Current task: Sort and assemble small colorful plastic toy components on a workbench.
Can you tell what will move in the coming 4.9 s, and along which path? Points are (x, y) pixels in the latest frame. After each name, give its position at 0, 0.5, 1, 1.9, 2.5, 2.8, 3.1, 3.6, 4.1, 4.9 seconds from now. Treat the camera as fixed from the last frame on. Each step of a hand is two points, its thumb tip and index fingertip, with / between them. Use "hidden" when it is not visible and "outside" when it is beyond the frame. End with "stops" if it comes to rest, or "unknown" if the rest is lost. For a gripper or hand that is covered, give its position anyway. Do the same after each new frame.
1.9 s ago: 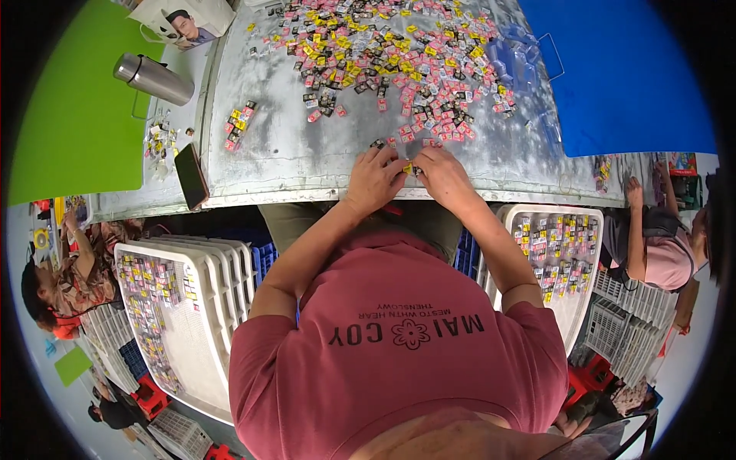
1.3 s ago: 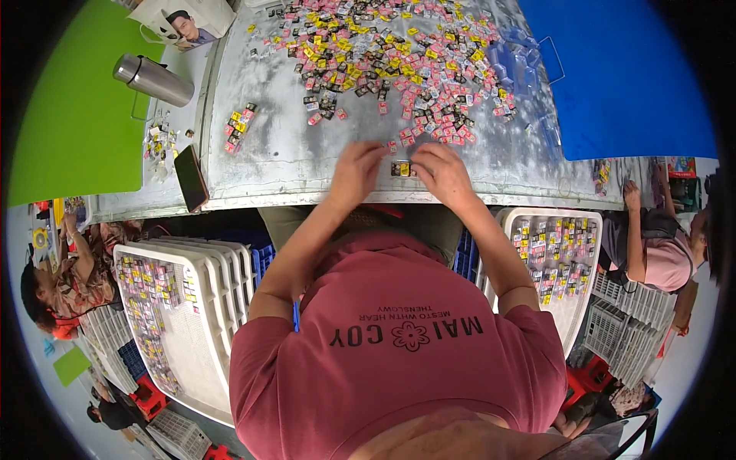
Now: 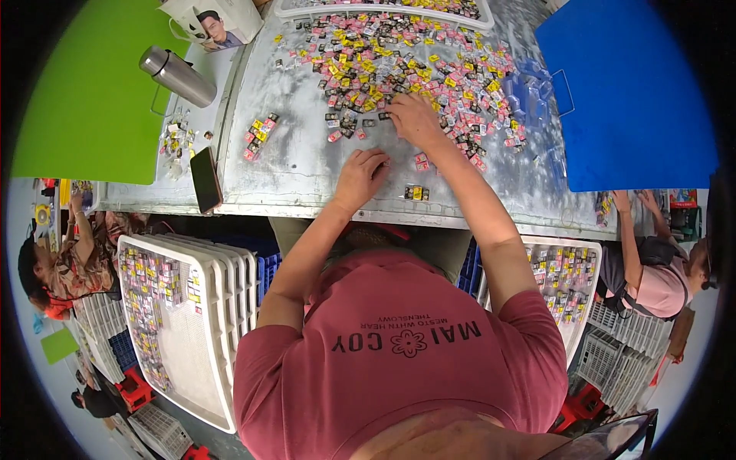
row of black and yellow toy pieces: (384, 165) (361, 161) (354, 161) (387, 159) (396, 154) stops
left hand: (384, 168)/(386, 158) (367, 163)/(363, 152) (360, 163)/(357, 149) (384, 170)/(389, 156) (394, 161)/(397, 149) stops
right hand: (392, 116)/(388, 109) (378, 137)/(375, 127) (374, 143)/(374, 133) (426, 138)/(427, 136) (423, 144)/(421, 136) (420, 142)/(424, 137) (415, 143)/(417, 141) (447, 125)/(448, 117) (425, 142)/(431, 136) (435, 110)/(432, 101)

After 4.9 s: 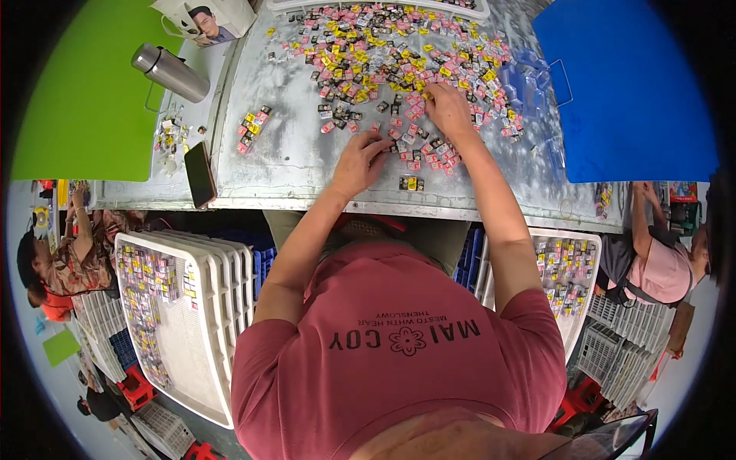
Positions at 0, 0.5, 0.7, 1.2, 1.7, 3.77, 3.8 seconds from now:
row of black and yellow toy pieces: (390, 148) (383, 151) (382, 152) (385, 151) (381, 152) (411, 181) (411, 181)
yellow toy piece: (421, 87) (391, 147) (388, 150) (391, 150) (392, 150) (412, 181) (412, 181)
left hand: (383, 155)/(389, 142) (370, 162)/(377, 150) (371, 163)/(376, 149) (374, 163)/(378, 145) (373, 163)/(372, 140) (390, 200)/(395, 185) (390, 200)/(394, 186)
right hand: (429, 100)/(426, 90) (393, 149)/(389, 136) (412, 141)/(405, 129) (420, 140)/(411, 127) (423, 137)/(416, 125) (429, 205)/(426, 190) (429, 205)/(426, 191)

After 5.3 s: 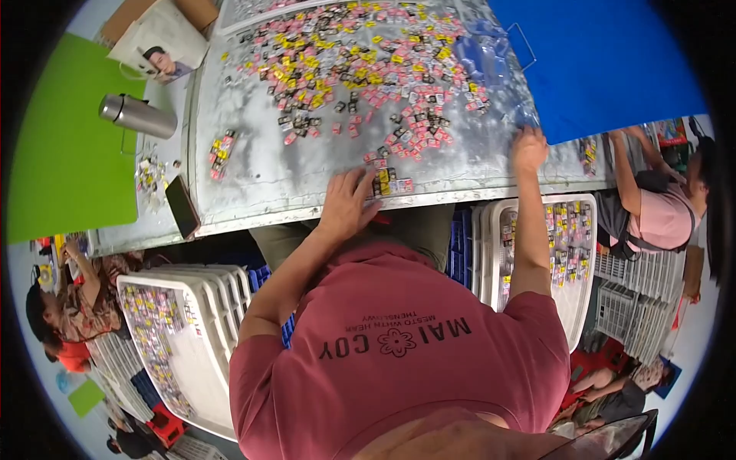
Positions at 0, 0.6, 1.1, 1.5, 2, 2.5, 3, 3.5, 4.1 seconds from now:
row of black, yellow and pink toy pieces: (389, 187) (392, 188) (390, 189) (376, 185) (376, 188) (392, 189) (359, 164) (223, 151) (235, 140)
row of black and yellow toy pieces: (384, 175) (386, 176) (386, 175) (377, 176) (376, 178) (388, 177) (355, 157) (223, 146) (229, 139)
clear pack of colorful toy pieces: (222, 153) (222, 153) (222, 153) (222, 153) (222, 153) (222, 153) (222, 153) (226, 143) (233, 135)
left hand: (374, 204)/(373, 169) (379, 203)/(381, 177) (378, 198)/(379, 188) (370, 196)/(371, 189) (374, 207)/(375, 189) (385, 201)/(386, 179) (355, 174)/(348, 149) (228, 157)/(213, 142) (243, 153)/(213, 133)
right hand: (519, 127)/(524, 125) (519, 127)/(524, 127) (518, 127)/(523, 126) (510, 130)/(512, 129) (511, 135)/(511, 138) (519, 130)/(521, 131) (522, 127)/(526, 132) (516, 127)/(522, 133) (524, 123)/(530, 126)

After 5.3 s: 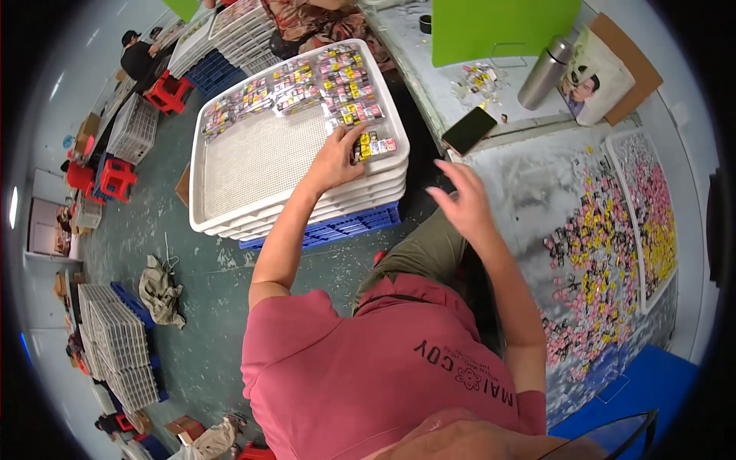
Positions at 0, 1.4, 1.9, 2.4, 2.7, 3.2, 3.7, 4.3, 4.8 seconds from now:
left hand: (361, 165)/(365, 123) (345, 171)/(333, 151) (346, 169)/(334, 145) (347, 171)/(355, 144) (346, 169)/(357, 142) (370, 155)/(364, 125) (388, 138)/(367, 108) (485, 198)/(491, 176) (533, 260)/(552, 249)
right hand: (438, 190)/(446, 164) (392, 159)/(386, 144) (396, 154)/(387, 140) (389, 158)/(388, 142) (388, 153)/(384, 136) (394, 155)/(392, 136) (460, 190)/(464, 173) (560, 373)/(568, 376) (537, 412)/(545, 420)

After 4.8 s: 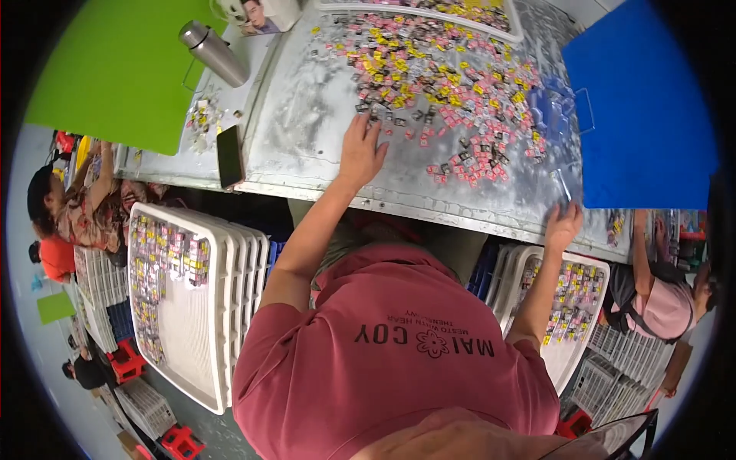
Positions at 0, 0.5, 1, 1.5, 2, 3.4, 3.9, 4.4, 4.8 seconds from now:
clear plastic case: (562, 187) (577, 179) (580, 186) hidden hidden hidden hidden hidden hidden
short row of pink, black and yellow toy pieces: hidden hidden hidden (378, 131) (384, 134) (390, 162) (397, 178) stops
left hand: (386, 146)/(384, 122) (401, 136)/(392, 113) (379, 136)/(381, 122) (372, 144)/(376, 129) (377, 142)/(378, 130) (390, 169)/(393, 155) (390, 186)/(395, 171) (390, 186)/(398, 173) (381, 167)/(385, 153)
right hand: (558, 208)/(572, 203) (572, 195)/(577, 192) (582, 190)/(586, 193) (416, 204)/(418, 202) (398, 137)/(396, 130) (411, 141)/(413, 131) (405, 187)/(406, 180) (409, 189)/(409, 183) (407, 177)/(407, 168)

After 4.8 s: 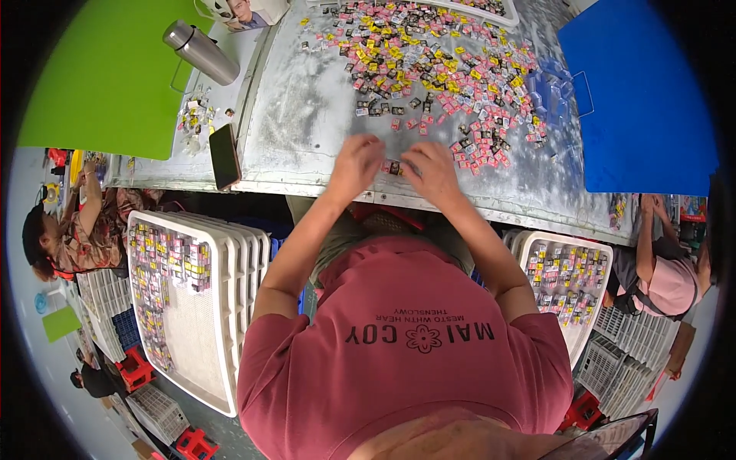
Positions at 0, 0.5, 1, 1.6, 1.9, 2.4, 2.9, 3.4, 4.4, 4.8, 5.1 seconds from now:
row of black and pink toy pieces: hidden (369, 123) (368, 126) (372, 132) (375, 133) (373, 134) (373, 134) (376, 133) stops
yellow toy piece: hidden hidden hidden hidden hidden hidden hidden (435, 89) (400, 130) stops
left hand: (377, 157)/(381, 143) (363, 131)/(364, 121) (373, 130)/(371, 117) (375, 137)/(374, 122) stops
right hand: (405, 166)/(405, 157) (378, 124)/(375, 119) (381, 106)/(372, 100) (390, 135)/(390, 130) (398, 124)/(398, 118) (418, 112)/(418, 105) (403, 132)/(403, 126) (437, 99)/(435, 92) (399, 118)/(402, 114) (404, 96)/(401, 88) (409, 124)/(411, 122)

